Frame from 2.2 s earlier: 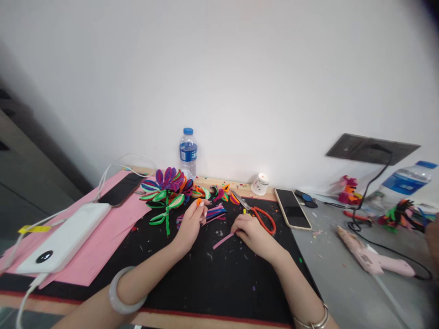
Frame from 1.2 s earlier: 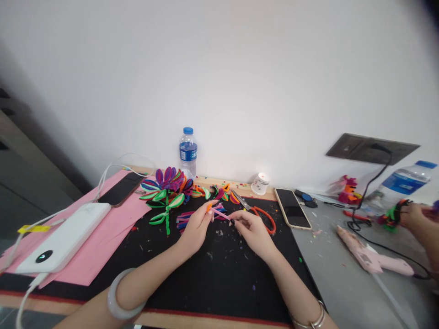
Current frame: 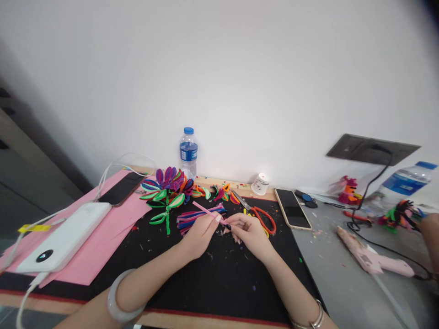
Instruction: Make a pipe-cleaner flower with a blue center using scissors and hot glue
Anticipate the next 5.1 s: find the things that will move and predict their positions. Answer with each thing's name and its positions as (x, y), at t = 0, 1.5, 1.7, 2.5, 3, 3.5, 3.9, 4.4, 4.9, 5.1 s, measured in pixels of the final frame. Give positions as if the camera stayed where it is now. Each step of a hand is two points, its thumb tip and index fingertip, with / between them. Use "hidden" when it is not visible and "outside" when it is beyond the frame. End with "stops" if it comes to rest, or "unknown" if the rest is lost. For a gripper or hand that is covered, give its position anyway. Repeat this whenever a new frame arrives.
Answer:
pink pipe cleaner: (210, 213) (226, 238) (230, 227) (232, 226) (231, 224) (231, 221) (225, 205) (228, 208) (235, 216) (234, 217)
left hand: (219, 216)/(224, 228) (224, 246)/(219, 258) (227, 238)/(226, 244) (227, 236)/(228, 233) (225, 232)/(221, 236) (223, 229)/(221, 235) (215, 215)/(216, 223) (217, 216)/(218, 223) (223, 222)/(224, 235) (224, 220)/(227, 232)
right hand: (230, 227)/(226, 224) (230, 226)/(233, 230) (237, 217)/(240, 222) (240, 215)/(242, 222) (240, 214)/(242, 219) (242, 214)/(245, 216) (245, 215)/(245, 206) (250, 209)/(249, 202) (241, 216)/(242, 216) (242, 214)/(243, 216)

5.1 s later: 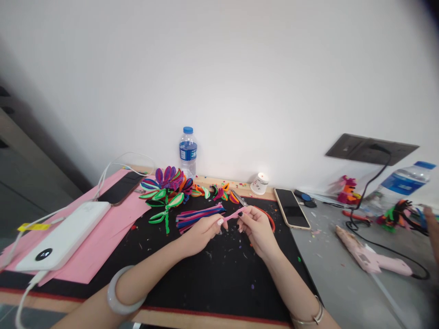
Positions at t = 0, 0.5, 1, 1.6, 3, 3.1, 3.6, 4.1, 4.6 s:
pink pipe cleaner: (233, 216) (234, 216) (233, 216) (229, 217) (237, 226) (235, 231) (232, 232) (230, 226) (233, 224)
orange pipe cleaner: hidden (222, 224) hidden hidden (218, 237) (219, 238) (221, 245) (222, 246) (223, 239)
left hand: (223, 219)/(226, 231) (223, 225)/(226, 232) (222, 223)/(223, 234) (221, 218)/(221, 229) (224, 229)/(222, 239) (225, 232)/(222, 241) (226, 241)/(220, 250) (227, 239)/(222, 250) (226, 233)/(222, 242)
right hand: (240, 213)/(242, 215) (241, 212)/(243, 216) (241, 212)/(243, 216) (239, 214)/(240, 218) (230, 228)/(231, 233) (230, 230)/(230, 235) (230, 238)/(234, 239) (230, 234)/(234, 237) (228, 228)/(229, 233)

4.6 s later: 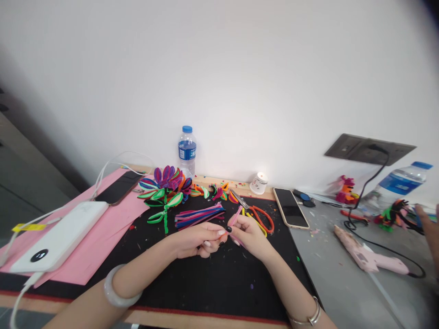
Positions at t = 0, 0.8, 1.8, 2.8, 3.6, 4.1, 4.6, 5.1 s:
pink pipe cleaner: (233, 224) (227, 222) (229, 222) (233, 224) (226, 214) (222, 207) (213, 210) (214, 210)
orange pipe cleaner: (222, 239) hidden hidden hidden hidden (219, 233) (219, 229) (220, 226)
left hand: (226, 233)/(222, 242) (226, 238)/(221, 247) (224, 222)/(222, 237) (226, 234)/(221, 243) (228, 231)/(229, 242) (223, 219)/(227, 218) (218, 212)/(220, 214) (218, 212)/(218, 208)
right hand: (227, 228)/(228, 233) (224, 233)/(228, 244) (234, 217)/(234, 218) (229, 227)/(229, 234) (229, 223)/(234, 235) (226, 228)/(228, 223) (225, 232)/(229, 235) (226, 227)/(229, 233)

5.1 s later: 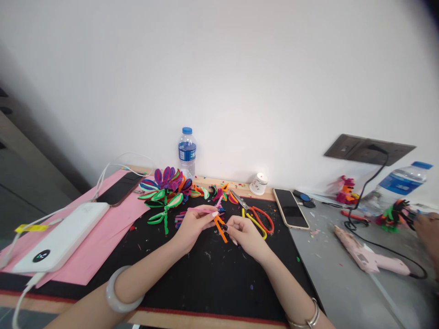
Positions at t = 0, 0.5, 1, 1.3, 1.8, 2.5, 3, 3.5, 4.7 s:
pink pipe cleaner: (213, 211) (214, 211) (213, 212) (212, 211) (214, 209) (218, 211) (219, 209) (212, 230) (215, 226)
left hand: (217, 212)/(217, 209) (218, 214)/(218, 207) (217, 214)/(220, 213) (218, 213)/(216, 218) (219, 213)/(214, 218) (220, 216)/(223, 210) (211, 215)/(223, 212) (219, 218)/(218, 222) (222, 219)/(217, 227)
right hand: (226, 227)/(229, 234) (227, 225)/(231, 232) (227, 226)/(231, 232) (227, 224)/(228, 232) (227, 224)/(229, 235) (232, 217)/(235, 228) (235, 215)/(236, 227) (234, 217)/(235, 228) (231, 218)/(233, 230)

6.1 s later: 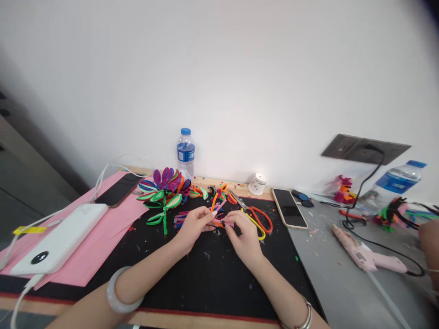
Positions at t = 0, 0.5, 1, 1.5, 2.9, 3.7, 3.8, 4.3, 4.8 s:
pink pipe cleaner: (217, 212) (219, 218) (219, 218) (220, 219) (223, 234) (223, 225) (220, 220) (218, 212) (221, 219)
orange pipe cleaner: (214, 218) (216, 222) (215, 224) (216, 224) (217, 238) (218, 229) (216, 223) (214, 218) (220, 225)
left hand: (217, 212)/(214, 219) (220, 216)/(216, 222) (218, 215)/(214, 222) (220, 217)/(215, 223) (224, 232)/(217, 234) (222, 224)/(216, 228) (219, 218)/(214, 222) (217, 214)/(215, 217) (223, 224)/(219, 231)
right hand: (229, 223)/(224, 225) (235, 215)/(234, 222) (238, 216)/(238, 223) (239, 216)/(241, 225) (236, 213)/(234, 223) (241, 210)/(238, 220) (239, 212)/(236, 223) (229, 221)/(229, 230) (231, 216)/(231, 227)

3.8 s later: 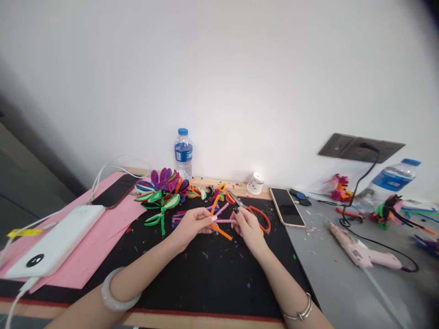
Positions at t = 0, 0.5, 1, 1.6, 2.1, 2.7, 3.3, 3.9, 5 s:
pink pipe cleaner: (218, 219) (216, 212) (219, 218) (220, 226) (220, 227) (219, 225) (220, 222) (221, 225) (219, 238)
orange pipe cleaner: (214, 223) (212, 217) (217, 225) (218, 229) (218, 228) (218, 228) (218, 228) (217, 235) (217, 236)
left hand: (217, 217)/(212, 222) (215, 214)/(213, 216) (221, 223)/(217, 230) (224, 235)/(218, 244) (223, 232)/(221, 241) (222, 227)/(220, 239) (222, 226)/(222, 237) (223, 230)/(223, 245) (224, 238)/(207, 254)
right hand: (237, 211)/(234, 222) (227, 221)/(227, 230) (229, 216)/(228, 226) (227, 218)/(230, 230) (225, 220)/(226, 227) (225, 220)/(230, 228) (224, 222)/(229, 230) (222, 228)/(224, 231) (222, 227)/(222, 231)

